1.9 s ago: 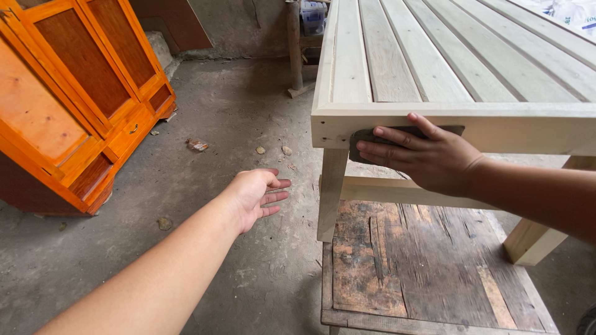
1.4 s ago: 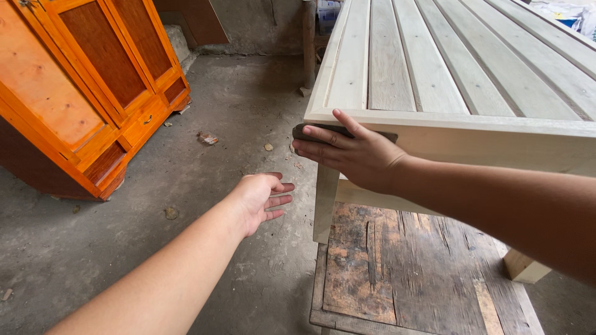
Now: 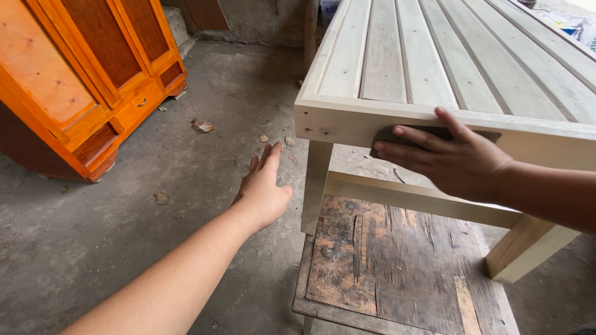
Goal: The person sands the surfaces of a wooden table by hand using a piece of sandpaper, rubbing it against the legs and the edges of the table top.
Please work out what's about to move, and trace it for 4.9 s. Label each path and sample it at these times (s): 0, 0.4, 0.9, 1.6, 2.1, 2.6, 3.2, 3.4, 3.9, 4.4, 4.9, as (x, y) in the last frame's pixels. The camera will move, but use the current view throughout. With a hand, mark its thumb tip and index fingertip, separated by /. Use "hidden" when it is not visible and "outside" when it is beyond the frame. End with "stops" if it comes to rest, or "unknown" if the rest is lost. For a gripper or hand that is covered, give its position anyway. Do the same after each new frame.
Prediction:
dark piece of sandpaper: (433, 140) (339, 123) (465, 145) (389, 133) (386, 134) (384, 134) (359, 125) (344, 122) (472, 146) (372, 122) (414, 134)
left hand: (287, 189)/(276, 139) (278, 200)/(269, 155) (275, 194)/(268, 153) (283, 190)/(278, 153) (281, 188)/(274, 151) (277, 189)/(271, 152) (268, 195)/(261, 158) (259, 198)/(249, 160) (303, 194)/(300, 155) (271, 198)/(265, 159) (285, 198)/(279, 158)
right hand: (425, 179)/(381, 160) (334, 161)/(297, 138) (443, 192)/(395, 163) (390, 172)/(353, 154) (376, 169)/(338, 150) (388, 169)/(356, 154) (355, 162)/(320, 142) (344, 159)/(304, 139) (456, 176)/(424, 162) (362, 158)/(321, 140) (415, 172)/(377, 157)

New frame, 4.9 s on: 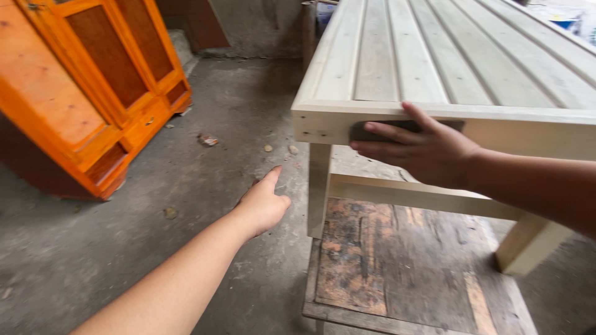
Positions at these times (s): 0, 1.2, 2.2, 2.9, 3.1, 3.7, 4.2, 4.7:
dark piece of sandpaper: (405, 133) (407, 133) (345, 127) (532, 142) (479, 139) (362, 126) (569, 143) (379, 126)
left hand: (285, 201)/(277, 164) (301, 195)/(295, 160) (276, 196)/(270, 163) (334, 199)/(330, 163) (324, 201)/(319, 166) (292, 200)/(284, 166) (352, 203)/(348, 167) (303, 205)/(296, 169)
right hand: (409, 169)/(371, 157) (401, 164)/(359, 155) (341, 162)/(302, 147) (515, 173)/(460, 167) (473, 177)/(424, 167) (363, 162)/(325, 148) (553, 173)/(494, 169) (370, 161)/(332, 145)

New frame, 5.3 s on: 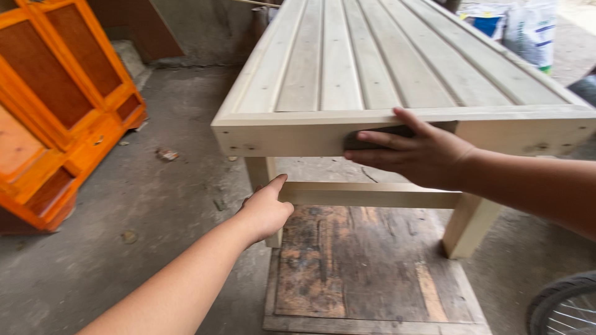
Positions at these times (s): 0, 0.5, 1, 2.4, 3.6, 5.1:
dark piece of sandpaper: (400, 136) (503, 139) (325, 134) (505, 135) (535, 136) (447, 117)
left hand: (286, 209)/(279, 175) (315, 210)/(308, 175) (265, 210)/(258, 171) (380, 194)/(371, 133) (402, 216)/(383, 164) (404, 224)/(382, 170)
right hand: (397, 168)/(365, 159) (488, 168)/(447, 166) (324, 168)/(288, 156) (497, 173)/(462, 164) (510, 175)/(470, 156) (439, 163)/(401, 130)

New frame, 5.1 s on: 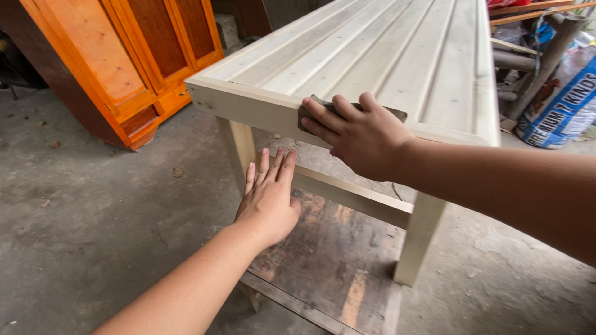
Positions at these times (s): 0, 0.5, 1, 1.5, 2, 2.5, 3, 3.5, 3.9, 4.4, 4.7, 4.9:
dark piece of sandpaper: (350, 116) (428, 134) (346, 110) (402, 131) (473, 180) (456, 190) (451, 210) (418, 222) (409, 222) (411, 222) (406, 227) (408, 230)
left hand: (292, 200)/(289, 150) (333, 217)/(330, 165) (260, 213)/(256, 160) (295, 192)/(296, 137) (355, 178)/(373, 115) (352, 179)/(380, 119) (347, 176)/(376, 124) (328, 207)/(364, 171) (329, 207)/(354, 174) (350, 215)/(363, 175) (383, 210)/(389, 168) (389, 206)/(390, 175)
right hand: (335, 156)/(304, 118) (424, 174)/(382, 134) (336, 142)/(297, 117) (389, 167)/(342, 141) (464, 194)/(496, 127) (453, 191)/(444, 166) (450, 220)/(457, 180) (415, 226)/(432, 187) (417, 211)/(416, 190) (414, 209)/(408, 180) (392, 212)/(409, 188) (404, 222)/(408, 189)

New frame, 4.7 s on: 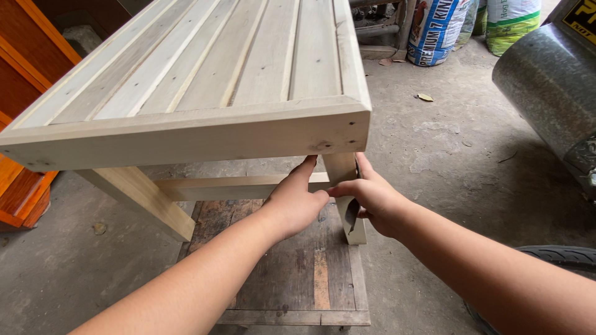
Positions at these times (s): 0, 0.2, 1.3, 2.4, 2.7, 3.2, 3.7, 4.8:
dark piece of sandpaper: (354, 197) (358, 198) (339, 185) (362, 202) (344, 188) (338, 183) (345, 183) (362, 193)
left hand: (326, 193)/(315, 146) (330, 186)/(320, 152) (339, 188)/(324, 146) (334, 195)/(325, 148) (334, 196)/(326, 142) (324, 210)/(317, 139) (328, 216)/(319, 146) (329, 221)/(316, 155)
right hand: (336, 189)/(342, 157) (351, 193)/(343, 157) (341, 180)/(337, 134) (352, 191)/(349, 157) (338, 184)/(345, 141) (337, 168)/(356, 136) (334, 182)/(361, 138) (345, 197)/(358, 150)

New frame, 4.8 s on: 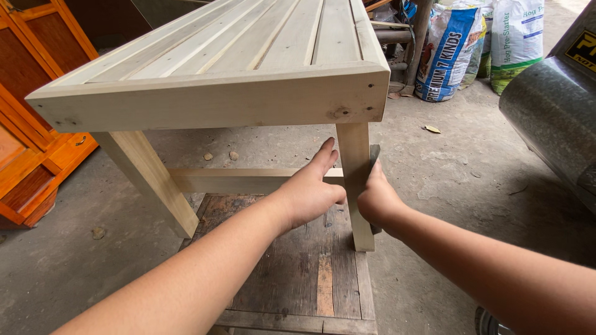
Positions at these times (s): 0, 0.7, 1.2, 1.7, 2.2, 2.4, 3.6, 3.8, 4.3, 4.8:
dark piece of sandpaper: (373, 186) (365, 183) (359, 173) (353, 171) (343, 175) (348, 177) (356, 202) (352, 202) (362, 210) (368, 220)
left hand: (340, 200)/(330, 137) (343, 206)/(321, 148) (341, 205)/(323, 150) (334, 206)/(323, 153) (326, 207)/(315, 155) (326, 210)/(314, 158) (317, 217)/(308, 166) (317, 216)/(308, 168) (317, 218)/(308, 169) (315, 221)/(307, 172)
right hand: (356, 190)/(370, 143) (366, 169)/(373, 114) (365, 163)/(363, 122) (362, 159)/(366, 117) (352, 166)/(363, 124) (351, 171)/(376, 124) (358, 197)/(370, 155) (355, 190)/(368, 161) (360, 201)/(364, 178) (367, 207)/(369, 178)

